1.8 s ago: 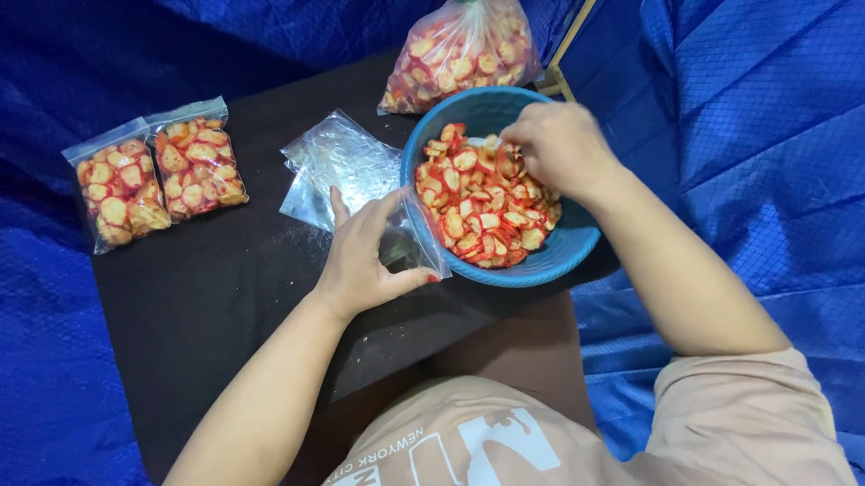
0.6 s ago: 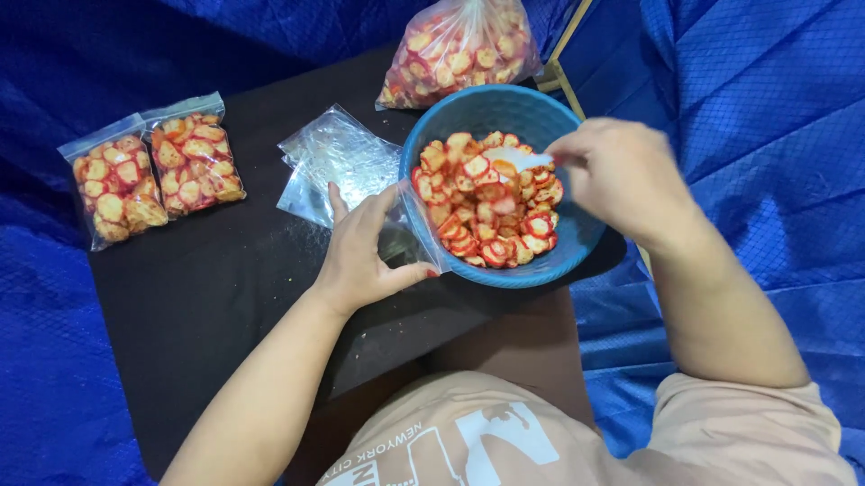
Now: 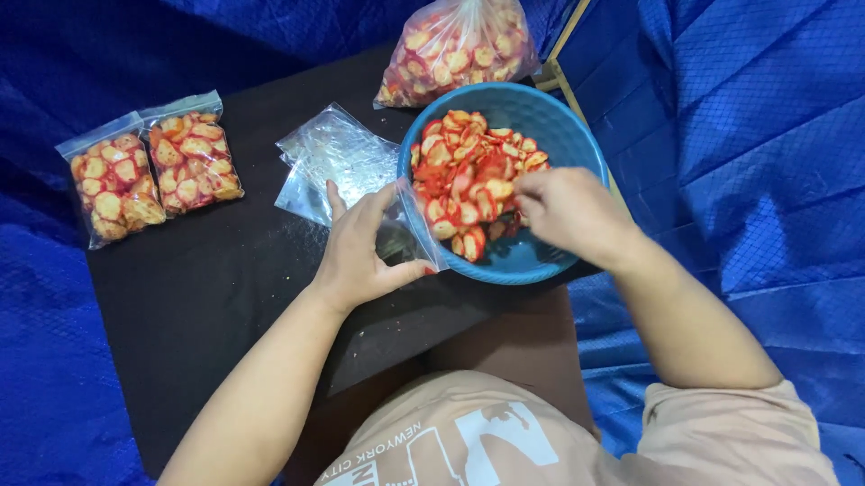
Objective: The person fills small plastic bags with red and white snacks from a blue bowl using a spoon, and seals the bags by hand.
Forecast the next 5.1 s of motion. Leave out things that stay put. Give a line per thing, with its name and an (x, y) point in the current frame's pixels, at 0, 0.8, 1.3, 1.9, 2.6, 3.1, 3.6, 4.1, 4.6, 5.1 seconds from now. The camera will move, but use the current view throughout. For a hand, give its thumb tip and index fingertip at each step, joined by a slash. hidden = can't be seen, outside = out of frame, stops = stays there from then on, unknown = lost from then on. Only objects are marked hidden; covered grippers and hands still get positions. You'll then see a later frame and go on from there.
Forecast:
white plastic spoon: (521, 168) (516, 180) (461, 148) (524, 197) (516, 221) (518, 174) (470, 205) (444, 181) (502, 196) (497, 204)
small clear zip bag: (408, 229) (410, 230) (407, 230) (411, 232) (370, 215) (378, 218) (387, 223) (387, 221) (292, 200) (290, 220)
left hand: (440, 270)/(403, 182) (439, 270)/(405, 182) (436, 268)/(400, 185) (438, 272)/(400, 184) (409, 249)/(339, 162) (416, 251)/(358, 169) (424, 254)/(373, 172) (423, 253)/(376, 175) (253, 203)/(321, 149) (218, 240)/(326, 160)
right hand: (521, 203)/(518, 202) (554, 171)/(529, 174) (494, 140)/(469, 141) (597, 177)/(553, 172) (578, 238)/(545, 233) (568, 190)/(553, 183) (520, 212)/(502, 207) (511, 200)/(490, 194) (544, 208)/(537, 199) (536, 212)/(534, 208)

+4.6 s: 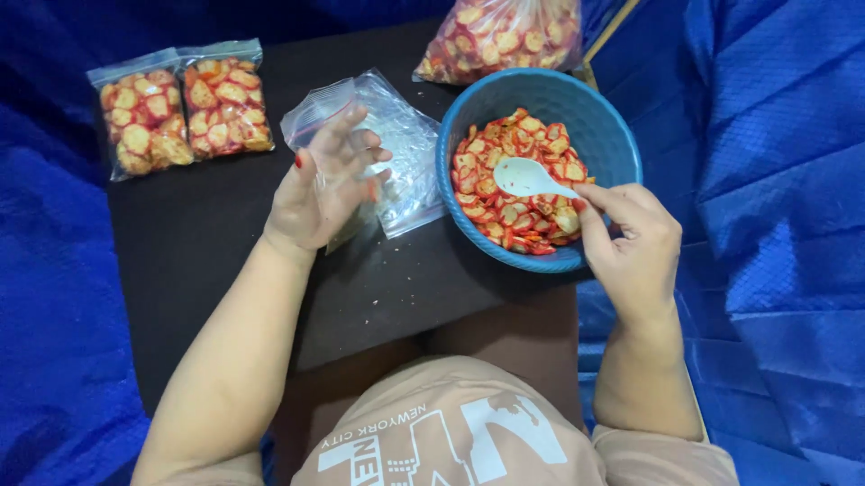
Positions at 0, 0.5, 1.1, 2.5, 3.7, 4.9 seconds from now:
white plastic spoon: (538, 181) (531, 189) (540, 195) (504, 209) (483, 216) (517, 222)
small clear zip bag: (331, 155) (327, 175) (373, 189) (449, 220) (444, 221) (440, 216)
left hand: (296, 150)/(364, 110) (258, 183)/(367, 122) (392, 246)/(388, 131) (471, 270)/(447, 166) (476, 264)/(439, 172) (472, 257)/(432, 166)
right hand: (579, 198)/(574, 188) (569, 202)/(568, 198) (581, 199)/(573, 200) (547, 203)/(534, 198) (543, 216)/(524, 214) (565, 219)/(548, 211)

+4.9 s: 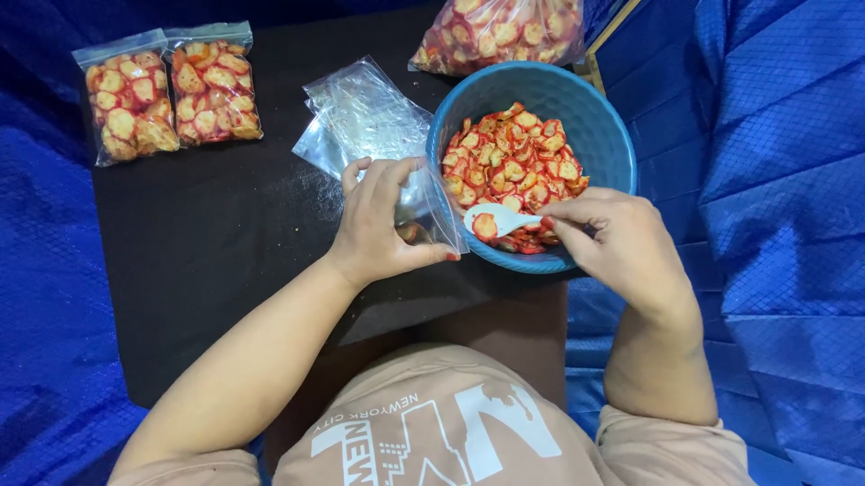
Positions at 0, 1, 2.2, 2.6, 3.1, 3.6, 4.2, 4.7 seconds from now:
white plastic spoon: (508, 220) (536, 214) (543, 195) stops
small clear zip bag: (427, 213) (359, 178) (317, 81) (336, 68) (335, 83) (343, 97) (336, 75) (334, 76)
left hand: (460, 255)/(420, 162) (392, 205)/(357, 123) (341, 169)/(321, 113) (317, 156)/(309, 119) (310, 139)/(309, 130) (313, 144)/(314, 137) (278, 116)/(295, 120) (290, 129)/(288, 119)
right hand: (556, 220)/(540, 211) (574, 229)/(569, 214) (332, 107)/(323, 113) (334, 120)/(329, 105) (324, 129)/(319, 107) (328, 131)/(329, 114) (325, 142)/(335, 89) (327, 141)/(333, 98)

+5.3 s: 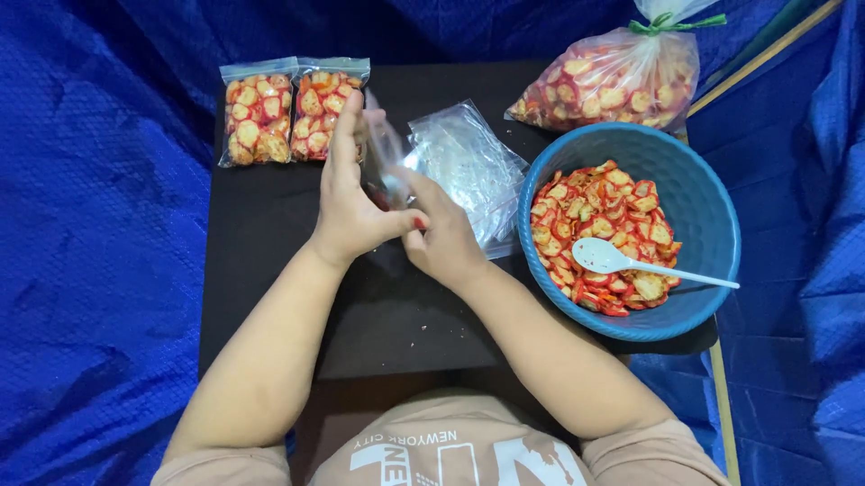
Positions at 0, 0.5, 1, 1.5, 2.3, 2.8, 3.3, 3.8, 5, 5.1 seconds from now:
white plastic spoon: (630, 263) (630, 263) (619, 263) (597, 241) (580, 253) (576, 247) (570, 245) (571, 244) (576, 225) (547, 209)
small clear zip bag: (384, 155) (378, 176) (418, 208) (440, 218) (429, 214) (427, 209) (428, 208) (427, 210) (438, 216) (437, 216)
left hand: (435, 226)/(351, 93) (401, 218)/(368, 106) (414, 257)/(428, 149) (448, 275)/(453, 173) (445, 285)/(441, 164) (444, 279)/(439, 162) (442, 280)/(439, 161) (446, 273)/(437, 161) (453, 265)/(448, 168) (452, 266)/(446, 167)
right hand: (407, 211)/(392, 163) (405, 264)/(408, 182) (659, 277)/(662, 261) (640, 271)/(637, 247) (635, 272)/(619, 262) (631, 270)/(615, 262) (610, 269)/(606, 264) (626, 260)/(614, 246) (641, 246)/(627, 231) (629, 225)/(605, 212)

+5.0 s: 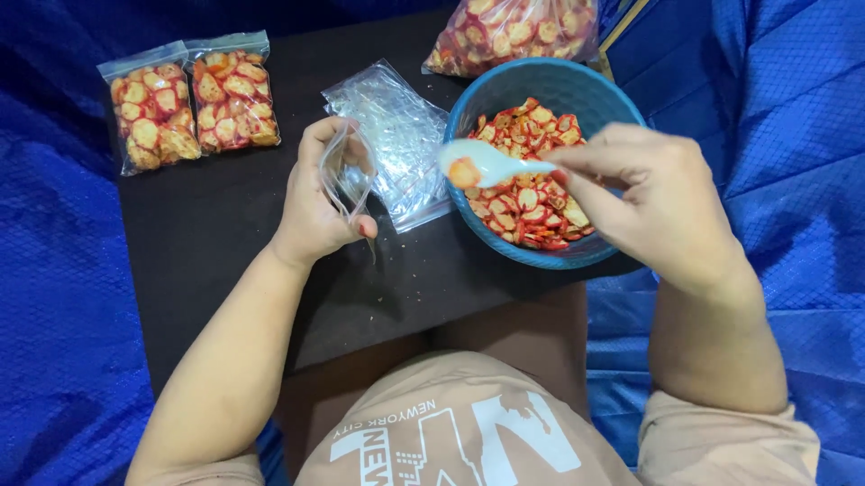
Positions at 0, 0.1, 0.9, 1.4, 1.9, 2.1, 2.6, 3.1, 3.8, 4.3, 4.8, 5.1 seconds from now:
white plastic spoon: (497, 165) (460, 152) (408, 186) (379, 206) (443, 169) (499, 151) (554, 152) (532, 168) (552, 182) (552, 190) (551, 189) (548, 169)
small clear zip bag: (350, 180) (350, 180) (350, 220) (374, 211) (420, 174) (437, 173) (421, 176) stops
left hand: (373, 227)/(355, 128) (374, 228)/(353, 127) (395, 250)/(359, 140) (397, 249)/(374, 141) (389, 198)/(390, 170) (378, 186)/(380, 189) (352, 155)/(346, 164) (329, 139)/(334, 147) (434, 266)/(386, 157) (403, 272)/(289, 182) (449, 277)/(370, 167) (482, 221)/(404, 103)
right hand: (559, 171)/(543, 159) (538, 151)/(512, 141) (362, 244)/(388, 224) (438, 176)/(421, 192) (527, 136)/(491, 147) (597, 142)/(559, 145) (605, 177)/(597, 168) (590, 187)/(574, 181) (611, 195)/(599, 191) (611, 203)/(601, 197) (617, 200)/(600, 194) (628, 174)/(595, 168)

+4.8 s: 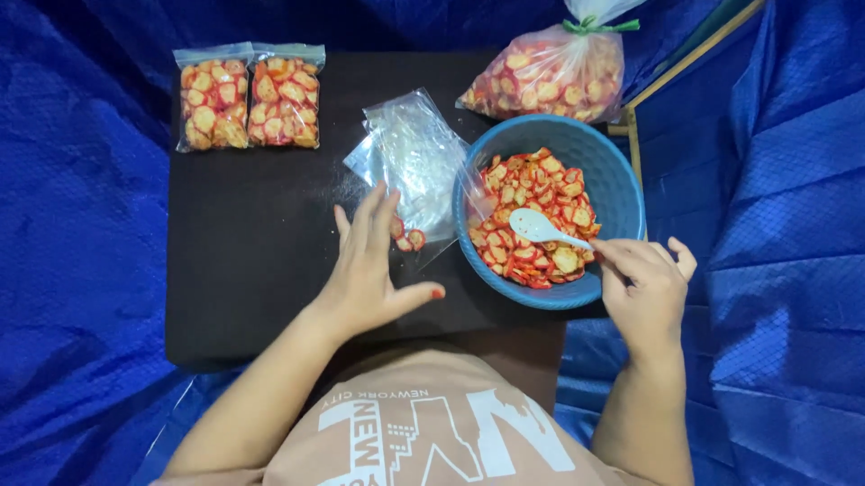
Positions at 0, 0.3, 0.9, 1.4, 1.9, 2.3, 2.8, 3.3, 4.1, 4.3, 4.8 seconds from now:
white plastic spoon: (549, 232) (549, 215) (513, 204) (551, 186) (553, 200) (560, 220) (513, 224) (551, 194) (571, 230) (538, 238) (533, 231)
small clear zip bag: (432, 198) (432, 198) (447, 199) (447, 213) (442, 215) (447, 224) (444, 220) (442, 214) (450, 221) (448, 221) (440, 221)
left hand: (444, 294)/(395, 188) (482, 251)/(435, 138) (475, 228)/(443, 143) (472, 262)/(445, 170) (470, 259)/(437, 175) (472, 279)/(447, 175) (469, 273)/(439, 169) (463, 259)/(437, 170) (473, 269)/(447, 178) (469, 266)/(445, 175) (462, 264)/(438, 176)
right hand: (604, 253)/(590, 246) (617, 235)/(589, 224) (570, 221)/(550, 211) (625, 210)/(596, 202) (630, 220)/(604, 214) (619, 244)/(597, 233) (562, 232)/(549, 226) (608, 208)/(597, 201) (634, 262)/(606, 238) (596, 239)/(578, 237) (591, 235)/(582, 228)

